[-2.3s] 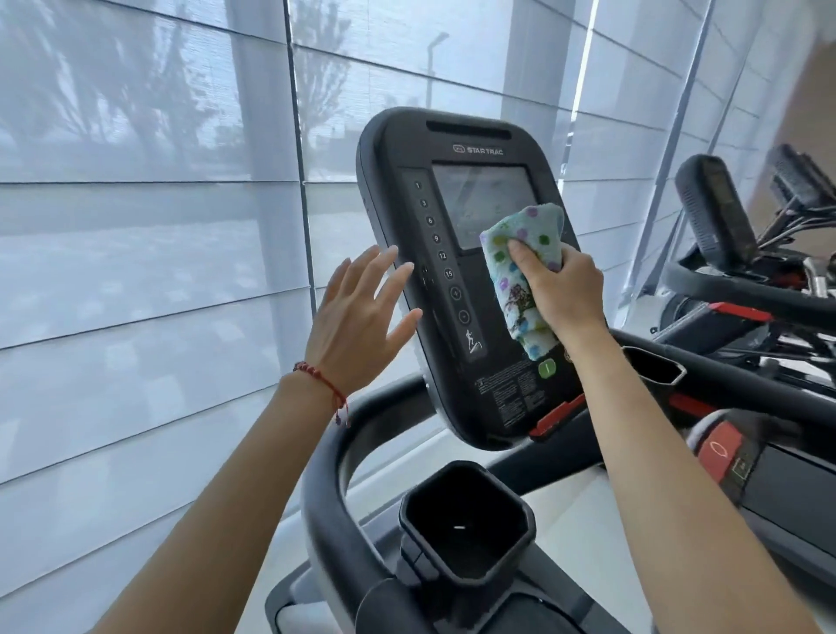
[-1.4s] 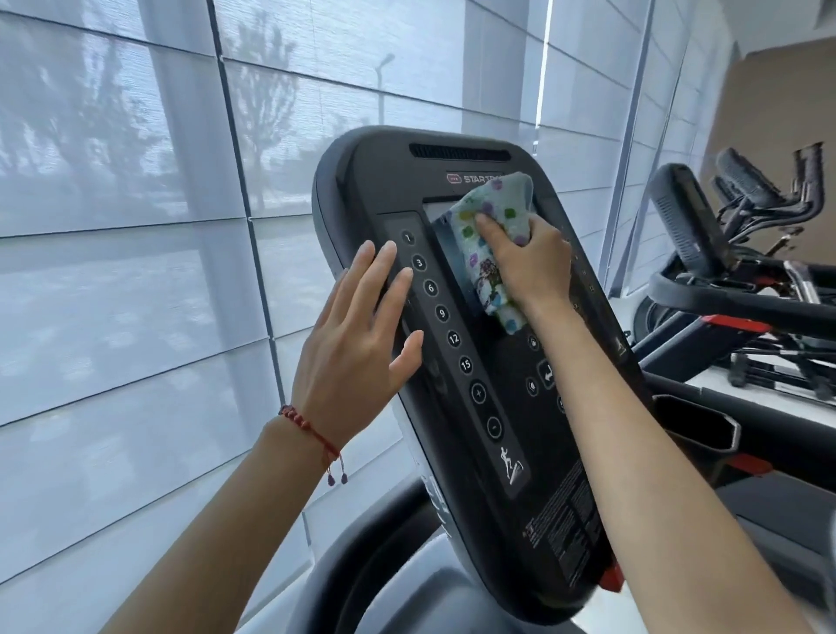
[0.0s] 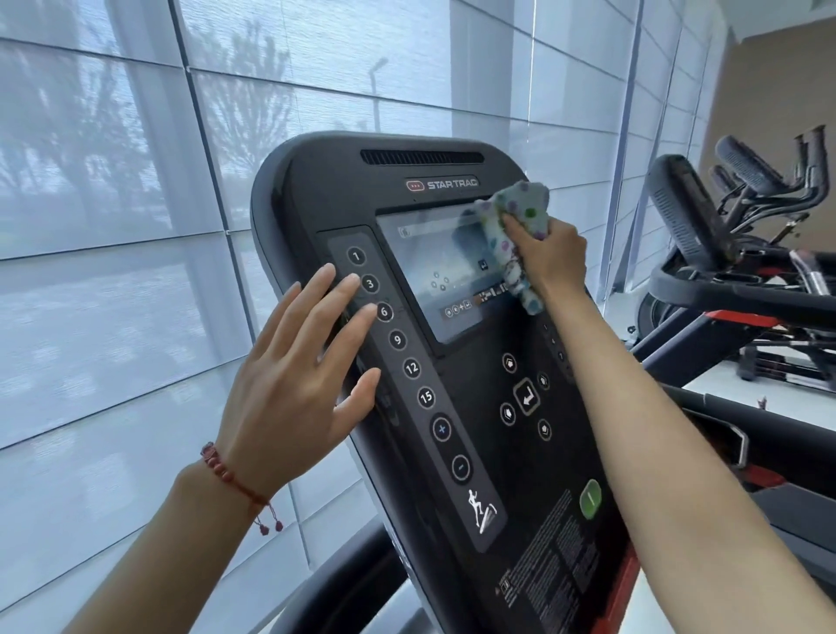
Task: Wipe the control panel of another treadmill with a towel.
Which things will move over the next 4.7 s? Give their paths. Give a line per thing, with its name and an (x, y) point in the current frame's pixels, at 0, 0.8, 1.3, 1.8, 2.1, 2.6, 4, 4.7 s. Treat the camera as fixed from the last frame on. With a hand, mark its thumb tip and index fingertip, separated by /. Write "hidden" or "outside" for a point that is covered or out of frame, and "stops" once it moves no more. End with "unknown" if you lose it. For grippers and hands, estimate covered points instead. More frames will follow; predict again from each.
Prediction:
light blue polka-dot towel: (513, 241) (440, 286) (362, 167) (380, 315) (450, 427) (495, 389) (569, 502) (636, 402)
left hand: (372, 347)/(361, 298) (371, 346)/(365, 299) (361, 351)/(349, 300) (355, 390)/(345, 341) (373, 413)/(364, 359) (404, 431)/(391, 373) (429, 461)/(424, 413) (435, 459)/(426, 414)
right hand: (503, 212)/(513, 241) (408, 265)/(430, 289) (333, 134)/(363, 165) (350, 291)/(382, 306) (426, 393)/(443, 399) (473, 352)/(487, 382) (553, 460)/(564, 495) (629, 369)/(628, 392)

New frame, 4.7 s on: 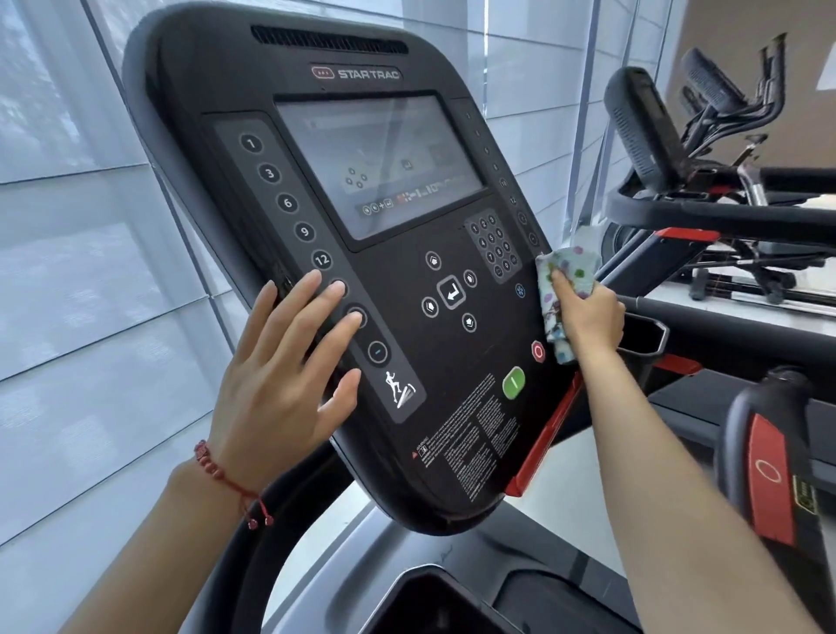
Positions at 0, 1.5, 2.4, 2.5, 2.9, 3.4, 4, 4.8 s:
light blue polka-dot towel: (564, 298) (545, 249) (483, 120) (490, 132) (557, 250) (448, 266) (360, 302) (338, 415)
left hand: (350, 342)/(344, 304) (361, 316)/(343, 286) (360, 322)/(352, 297) (358, 322)/(350, 297) (356, 321)/(345, 292) (354, 317)/(344, 289) (307, 341)/(285, 287) (182, 511)/(147, 439)
right hand: (557, 266)/(559, 291) (542, 220)/(543, 250) (472, 89)/(488, 117) (483, 105)/(496, 132) (554, 221)/(558, 250) (432, 231)/(444, 263) (335, 257)/(359, 285) (295, 362)/(332, 385)

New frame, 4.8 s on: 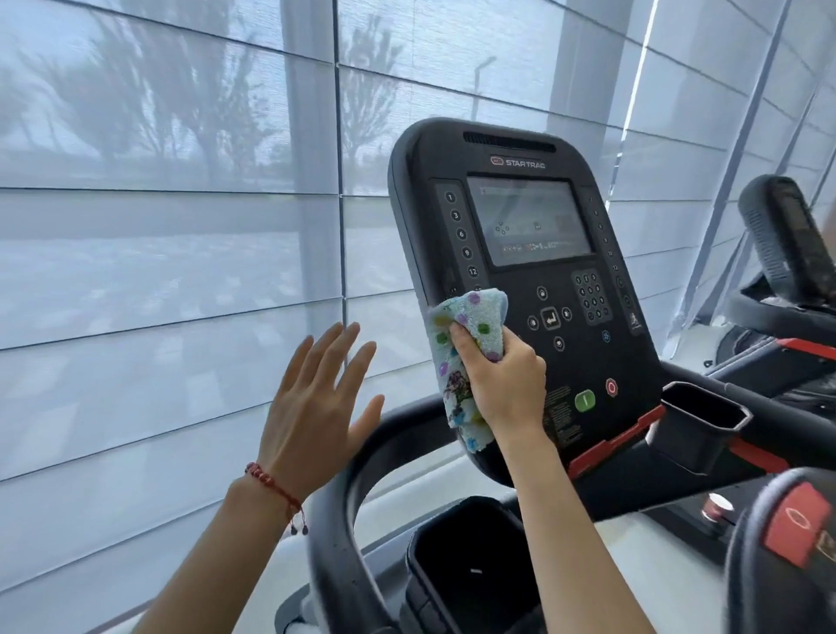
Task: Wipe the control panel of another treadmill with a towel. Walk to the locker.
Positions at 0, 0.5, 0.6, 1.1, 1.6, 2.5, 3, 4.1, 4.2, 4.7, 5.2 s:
light blue polka-dot towel: (466, 362) (369, 419) (336, 439) outside outside hidden hidden hidden hidden hidden hidden
left hand: (382, 379)/(362, 344) (241, 488)/(230, 433) (183, 526)/(185, 459) outside outside unknown
right hand: (454, 322)/(465, 346) (347, 375)/(385, 403) (307, 390)/(356, 424) outside outside unknown

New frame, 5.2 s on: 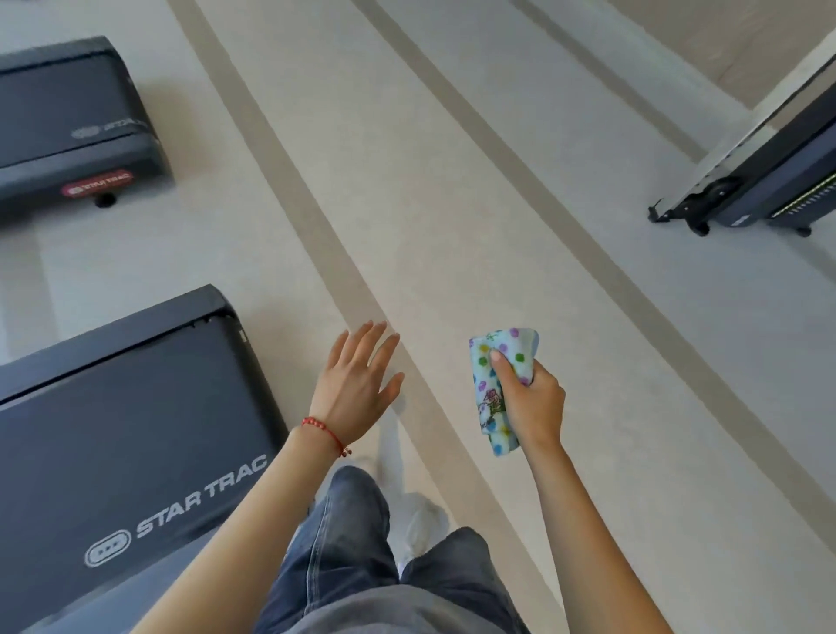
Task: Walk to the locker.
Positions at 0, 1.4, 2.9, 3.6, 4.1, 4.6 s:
light blue polka-dot towel: (500, 384) outside outside outside outside outside
left hand: (402, 368)/(388, 344) outside/(175, 6) outside outside outside outside
right hand: (496, 351)/(500, 376) outside outside outside outside outside

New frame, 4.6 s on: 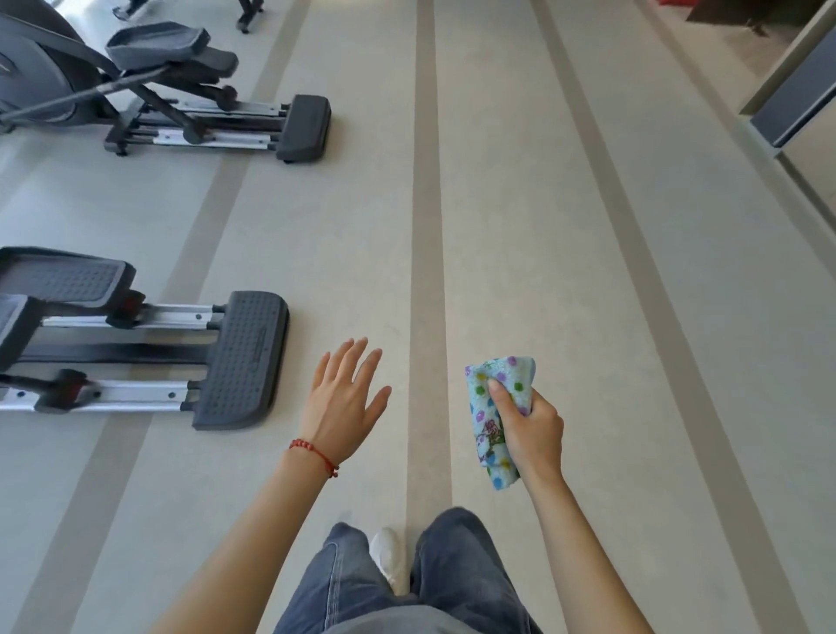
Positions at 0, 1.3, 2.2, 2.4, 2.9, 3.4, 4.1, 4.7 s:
light blue polka-dot towel: (498, 414) (528, 64) (593, 10) (601, 4) outside outside outside outside
left hand: (387, 383)/(372, 359) (482, 54)/(476, 54) outside outside outside outside outside outside
right hand: (493, 378)/(496, 401) (529, 48)/(528, 59) outside/(593, 7) outside/(601, 2) outside outside outside outside

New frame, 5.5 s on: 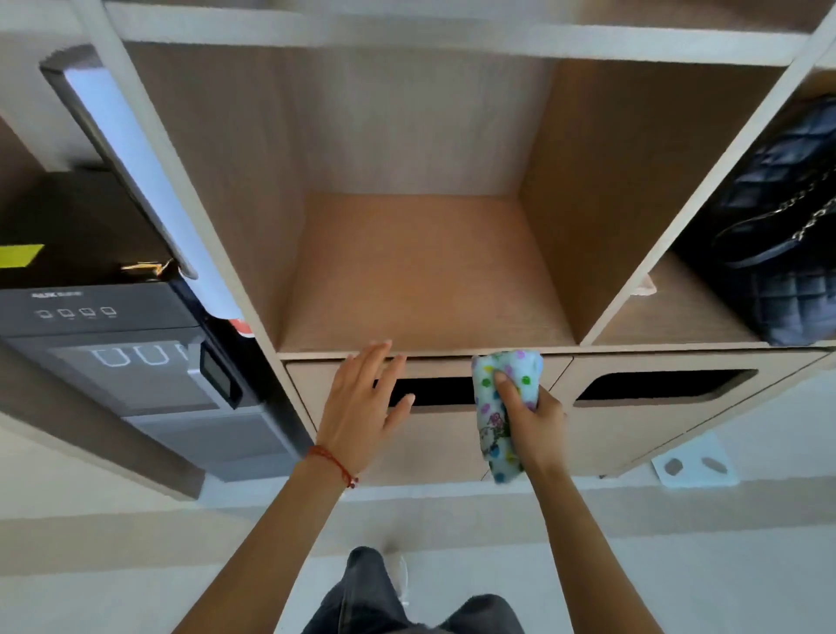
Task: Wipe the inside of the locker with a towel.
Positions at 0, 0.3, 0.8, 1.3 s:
light blue polka-dot towel: (504, 408) (496, 325) (479, 277) (474, 278)
left hand: (408, 390)/(395, 363) (420, 321)/(408, 305) (411, 295)/(396, 291) (409, 297)/(397, 292)
right hand: (499, 371)/(498, 400) (491, 295)/(495, 322) (471, 249)/(486, 269) (472, 258)/(498, 266)

